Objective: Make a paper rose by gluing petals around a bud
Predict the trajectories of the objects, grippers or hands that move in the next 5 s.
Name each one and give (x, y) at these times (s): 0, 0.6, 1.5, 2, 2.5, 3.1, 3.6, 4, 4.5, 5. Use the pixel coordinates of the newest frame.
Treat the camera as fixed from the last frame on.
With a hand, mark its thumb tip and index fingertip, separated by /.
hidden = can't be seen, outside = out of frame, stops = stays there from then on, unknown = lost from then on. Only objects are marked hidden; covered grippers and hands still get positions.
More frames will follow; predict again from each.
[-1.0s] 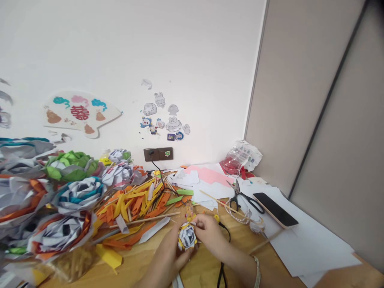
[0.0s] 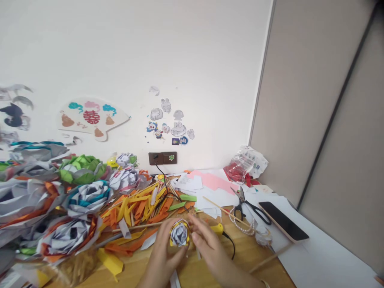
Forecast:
white and yellow paper rose: (179, 234) (190, 236) (195, 247) (193, 261) (190, 268) (191, 270) (190, 242) (185, 248) (183, 245) (177, 242)
left hand: (182, 241)/(181, 221) (189, 250)/(185, 219) (193, 259)/(192, 237) (192, 248)/(192, 237) (191, 247)/(185, 250) (189, 249)/(184, 256) (186, 259)/(190, 226) (191, 254)/(193, 231) (183, 253)/(188, 226) (181, 247)/(184, 224)
right hand: (193, 233)/(189, 215) (195, 223)/(196, 221) (193, 229)/(197, 229) (189, 242)/(193, 240) (189, 251)/(190, 245) (190, 252)/(191, 251) (195, 229)/(200, 229) (191, 236)/(190, 237) (192, 242)/(182, 235) (185, 252)/(177, 235)

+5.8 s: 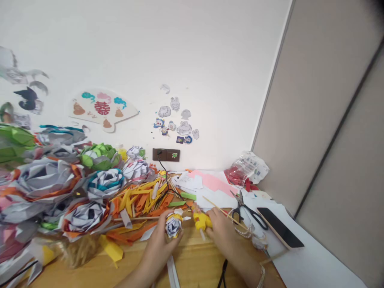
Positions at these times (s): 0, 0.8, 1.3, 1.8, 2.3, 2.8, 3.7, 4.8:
white and yellow paper rose: (174, 225) (173, 223) (174, 225) (174, 224) (173, 223) (176, 228) (181, 235) (175, 238)
yellow hot glue gun: (202, 221) (201, 231) (202, 228) (203, 224) (205, 224) (208, 217) hidden hidden
left hand: (179, 230)/(174, 213) (177, 229)/(174, 212) (177, 231)/(175, 212) (177, 230)/(174, 212) (177, 228)/(173, 211) (180, 234)/(177, 214) (184, 243)/(186, 219) (190, 245)/(186, 226)
right hand: (212, 226)/(207, 220) (201, 229)/(205, 234) unknown

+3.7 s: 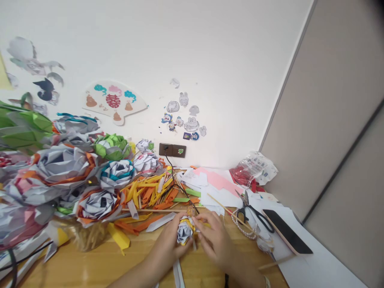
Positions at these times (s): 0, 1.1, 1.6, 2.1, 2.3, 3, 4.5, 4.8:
white and yellow paper rose: (185, 230) (180, 233) (187, 244) (185, 240) (186, 239) (186, 241) (192, 265) (190, 264)
left hand: (188, 238)/(191, 215) (195, 241)/(191, 221) (194, 266)/(200, 239) (193, 258)/(200, 236) (194, 258)/(201, 239) (194, 260)/(197, 242) outside/(205, 262) outside/(205, 262)
right hand: (203, 234)/(190, 218) (201, 241)/(189, 227) (203, 252)/(197, 238) (200, 250)/(192, 230) (200, 250)/(191, 226) (197, 249)/(189, 228) (208, 276)/(187, 239) (206, 274)/(188, 237)

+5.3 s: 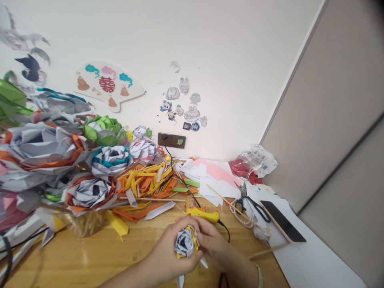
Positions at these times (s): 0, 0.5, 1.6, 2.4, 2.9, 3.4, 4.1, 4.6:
white and yellow paper rose: (186, 242) (186, 240) (187, 232) (180, 214) (194, 225) (194, 242) (190, 245) (192, 252)
left hand: (199, 253)/(200, 239) (196, 249)/(199, 233) (188, 235)/(194, 214) (192, 219)/(183, 203) (187, 211)/(189, 218) (195, 224)/(191, 224) (195, 227)/(187, 228) (194, 233)/(189, 232)
right hand: (199, 239)/(183, 222) (197, 227)/(183, 220) (197, 226)/(196, 228) (195, 220)/(190, 220) (201, 209)/(201, 218) (194, 222)/(193, 225) (194, 236)/(193, 227) (191, 239)/(193, 232)

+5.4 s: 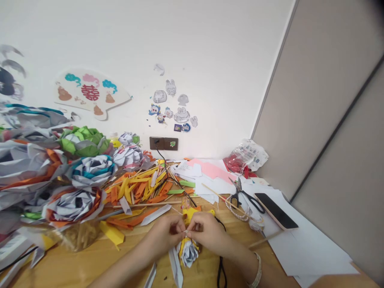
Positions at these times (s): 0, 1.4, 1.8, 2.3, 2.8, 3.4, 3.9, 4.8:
white and yellow paper rose: (189, 251) (185, 228) (181, 225) (178, 219) (178, 219) (176, 220) (178, 226) (182, 239)
left hand: (187, 234)/(183, 238) (190, 237)/(193, 217) (186, 231)/(189, 212) (185, 222)/(184, 206) (187, 224)/(185, 207) (188, 224)/(183, 207) (193, 235)/(190, 217) (190, 258)/(195, 234)
right hand: (187, 235)/(190, 235) (189, 218)/(192, 219) (193, 220)/(188, 219) (193, 220)/(188, 205) (192, 217)/(188, 211) (193, 222)/(186, 218) (189, 234)/(187, 230) (196, 247)/(198, 228)

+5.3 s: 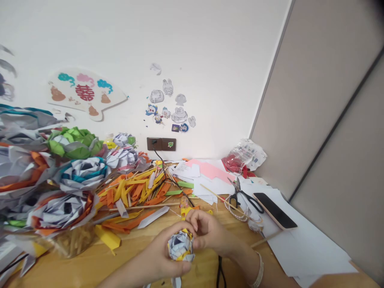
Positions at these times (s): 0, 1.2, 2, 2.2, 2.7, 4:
white and yellow paper rose: (181, 246) (168, 207) (167, 209) (168, 211) (171, 215) (182, 232)
thin wooden stick: (221, 198) (215, 194) (215, 192) (215, 188) (192, 204) (189, 220)
left hand: (187, 268)/(194, 240) (171, 214)/(167, 195) (177, 214)/(169, 197) (176, 215)/(170, 199) (177, 220)/(172, 203) (182, 236)/(190, 216)
right hand: (194, 248)/(197, 230) (218, 195)/(215, 193) (222, 196)/(218, 198) (223, 196)/(215, 189) (203, 207)/(194, 203) (191, 220)/(191, 224)

